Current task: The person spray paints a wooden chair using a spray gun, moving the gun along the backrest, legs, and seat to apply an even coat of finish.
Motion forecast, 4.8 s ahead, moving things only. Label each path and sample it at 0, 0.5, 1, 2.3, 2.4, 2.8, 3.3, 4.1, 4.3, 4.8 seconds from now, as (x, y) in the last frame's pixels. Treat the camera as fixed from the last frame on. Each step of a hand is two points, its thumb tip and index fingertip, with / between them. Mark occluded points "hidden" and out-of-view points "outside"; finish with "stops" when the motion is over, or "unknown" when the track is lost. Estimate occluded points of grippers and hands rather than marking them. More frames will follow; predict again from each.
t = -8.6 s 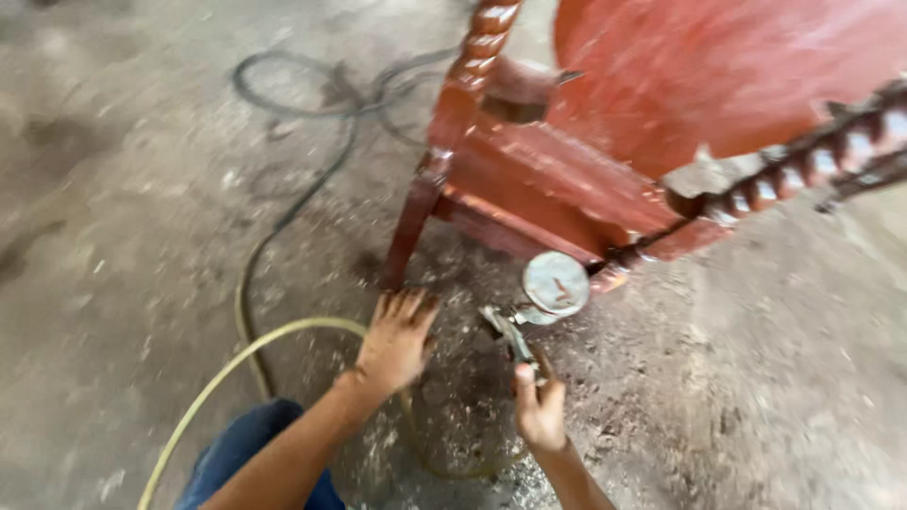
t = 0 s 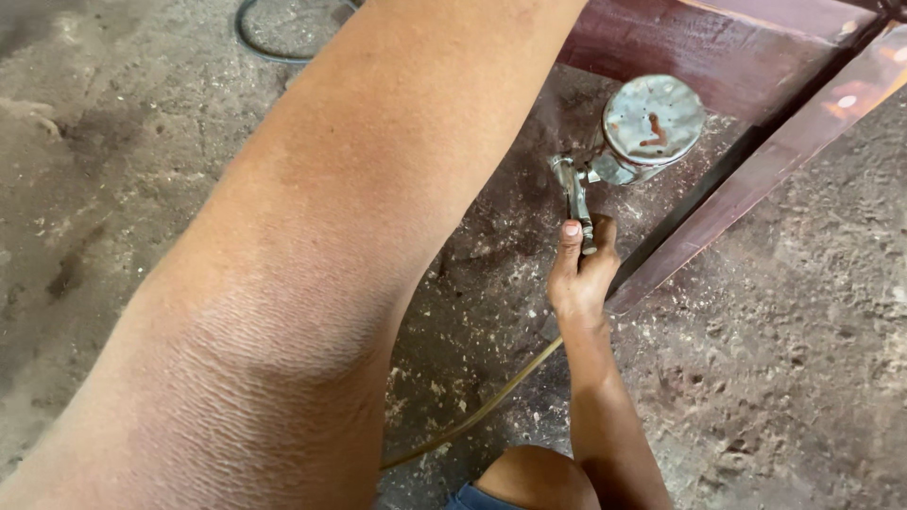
metal spray gun with paint cup: (612, 164) (571, 279) (742, 386) (814, 468) (710, 462) (557, 488) (563, 499) outside outside outside
long yellow air hose: (482, 411) (297, 59) outside outside outside outside outside outside outside outside
right hand: (567, 222)/(576, 224) (558, 338)/(555, 327) (677, 480)/(654, 426) outside/(675, 478) outside outside outside outside outside outside

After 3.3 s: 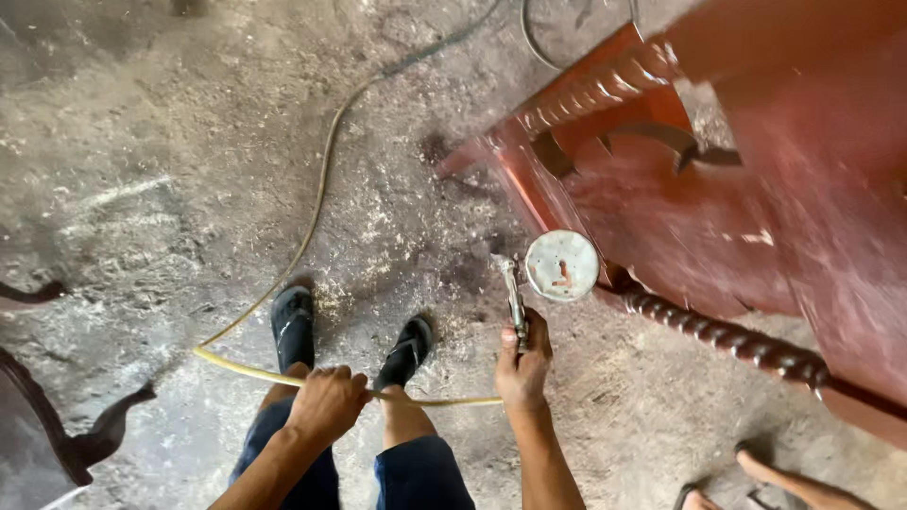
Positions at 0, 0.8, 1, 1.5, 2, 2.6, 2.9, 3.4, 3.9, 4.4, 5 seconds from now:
metal spray gun with paint cup: (539, 279) (589, 435) (589, 441) (581, 416) (518, 372) (373, 371) (445, 366) (456, 318) (458, 310) (463, 331) (481, 365)
long yellow air hose: (269, 375) (267, 424) (260, 432) (313, 361) (263, 279) (184, 163) (361, 182) (380, 199) (375, 202) (382, 199) (404, 198)
left hand: (369, 400)/(355, 395) (326, 458)/(324, 452) (321, 471)/(315, 462) (358, 401)/(356, 402) (324, 334)/(328, 324) (241, 262)/(244, 252) (339, 262)/(343, 261) (379, 288)/(377, 280) (366, 311)/(366, 302) (383, 314)/(411, 323) (392, 293)/(396, 290)
right hand: (510, 331)/(518, 316) (548, 459)/(540, 450) (546, 469)/(545, 456) (529, 440)/(533, 415) (474, 373)/(496, 368) (331, 346)/(357, 358) (401, 342)/(427, 352) (421, 313)/(434, 330) (424, 311)/(432, 322) (432, 318)/(445, 330) (432, 349)/(445, 354)

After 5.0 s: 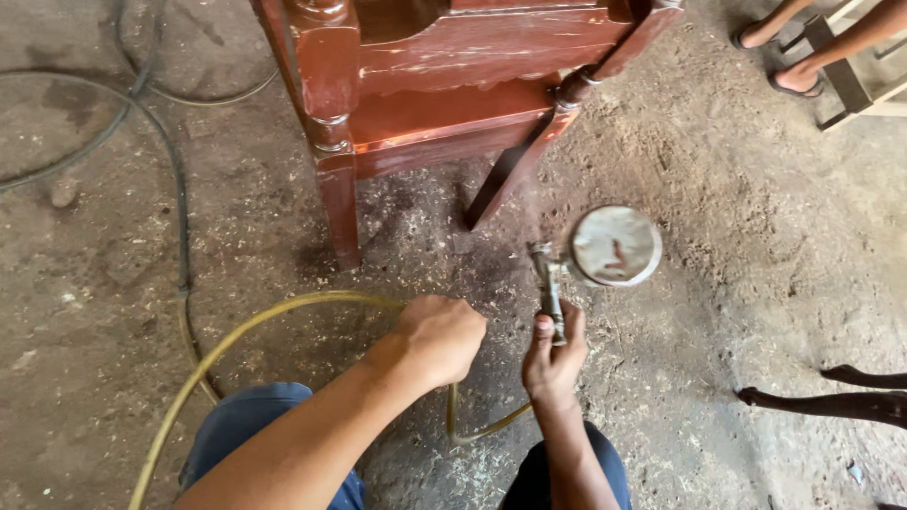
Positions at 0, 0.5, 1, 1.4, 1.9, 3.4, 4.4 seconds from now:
metal spray gun with paint cup: (581, 262) (599, 263) (629, 272) (589, 269) (647, 271) (608, 284) (555, 272)
long yellow air hose: (319, 297) (320, 284) (319, 266) (316, 267) (317, 261) (327, 267) (326, 288)
left hand: (450, 355)/(444, 348) (445, 341)/(443, 338) (447, 330)/(441, 327) (435, 325)/(433, 326) (440, 325)/(436, 324) (446, 334)/(447, 331) (447, 348)/(442, 344)
right hand: (544, 320)/(547, 307) (564, 325)/(573, 303) (578, 332)/(583, 305) (556, 330)/(556, 313) (591, 331)/(586, 308) (569, 344)/(576, 315) (530, 317)/(534, 315)

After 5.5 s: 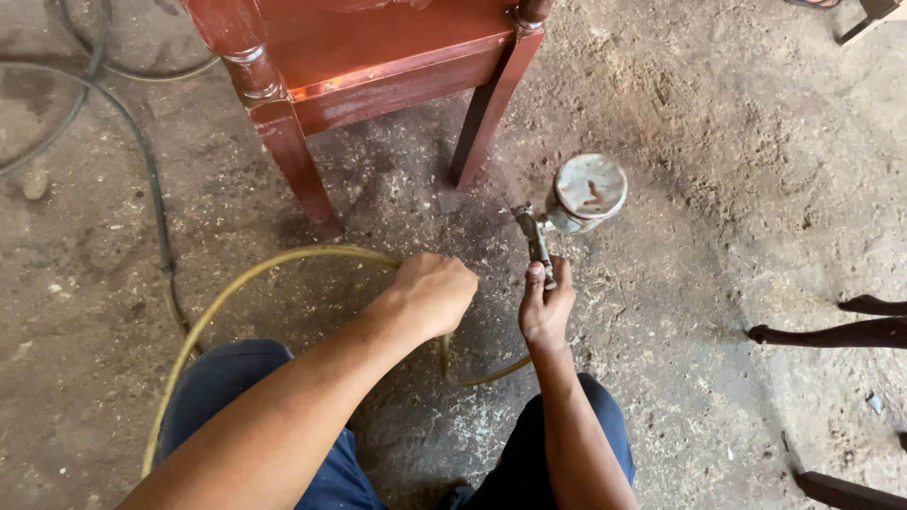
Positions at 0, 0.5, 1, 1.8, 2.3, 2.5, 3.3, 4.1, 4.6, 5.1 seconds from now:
metal spray gun with paint cup: (563, 215) (554, 222) (504, 232) (598, 212) (545, 209) (544, 210) (567, 199) (529, 221) (420, 248) (475, 228)
long yellow air hose: (312, 251) (311, 248) (316, 257) (275, 242) (281, 237) (284, 238) (279, 241) (212, 316) (215, 392) (235, 367)
left hand: (446, 308)/(438, 304) (449, 305)/(443, 304) (450, 317)/(446, 309) (407, 302)/(403, 302) (410, 299)/(407, 298) (413, 301)/(411, 299) (407, 303)/(402, 297) (373, 359)/(375, 358) (422, 409)/(407, 403) (484, 389)/(472, 368)
right hand: (534, 262)/(537, 265) (530, 282)/(538, 271) (488, 275)/(502, 277) (552, 280)/(552, 249) (522, 264)/(525, 263) (517, 265)/(522, 260) (538, 242)/(533, 249) (512, 282)/(494, 283) (437, 302)/(441, 286) (485, 292)/(478, 260)

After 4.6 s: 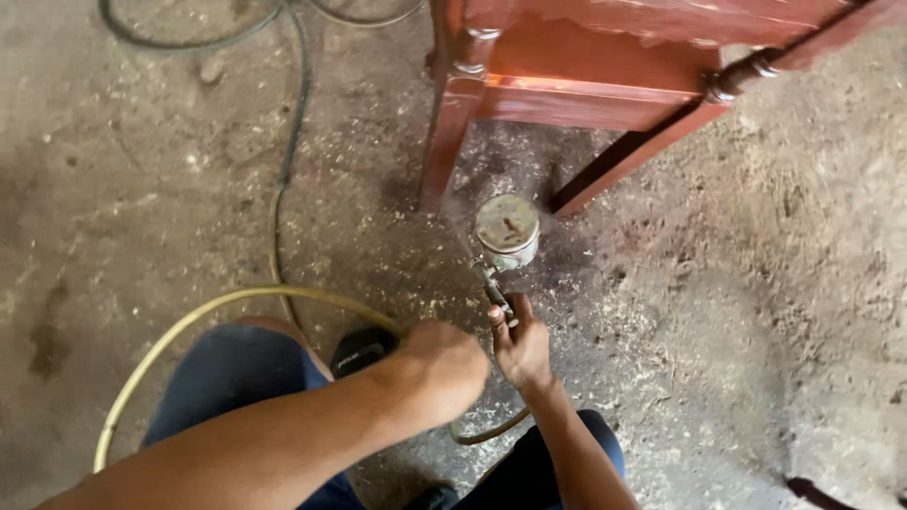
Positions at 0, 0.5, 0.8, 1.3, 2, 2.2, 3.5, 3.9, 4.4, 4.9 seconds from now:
metal spray gun with paint cup: (500, 252) (570, 260) (645, 283) (544, 264) (568, 261) (542, 245) (484, 245) (613, 263) (591, 215) (618, 232)
long yellow air hose: (283, 290) (310, 277) (321, 274) (329, 287) (326, 299) (315, 306) (309, 289) (304, 209) (295, 181) (328, 184)
left hand: (447, 397)/(435, 385) (520, 409)/(513, 384) (542, 404)/(531, 385) (558, 420)/(547, 391) (555, 457)/(542, 433) (530, 471)/(518, 448) (486, 401)/(467, 403) (444, 311)/(442, 309) (426, 257)/(425, 256) (446, 264)/(445, 264)
right hand: (494, 308)/(500, 295) (553, 321)/(555, 290) (590, 339)/(585, 313) (542, 315)/(554, 283) (533, 331)/(553, 282) (490, 310)/(525, 279) (462, 294)/(471, 290) (566, 351)/(545, 307) (545, 303)/(525, 272) (575, 311)/(557, 281)

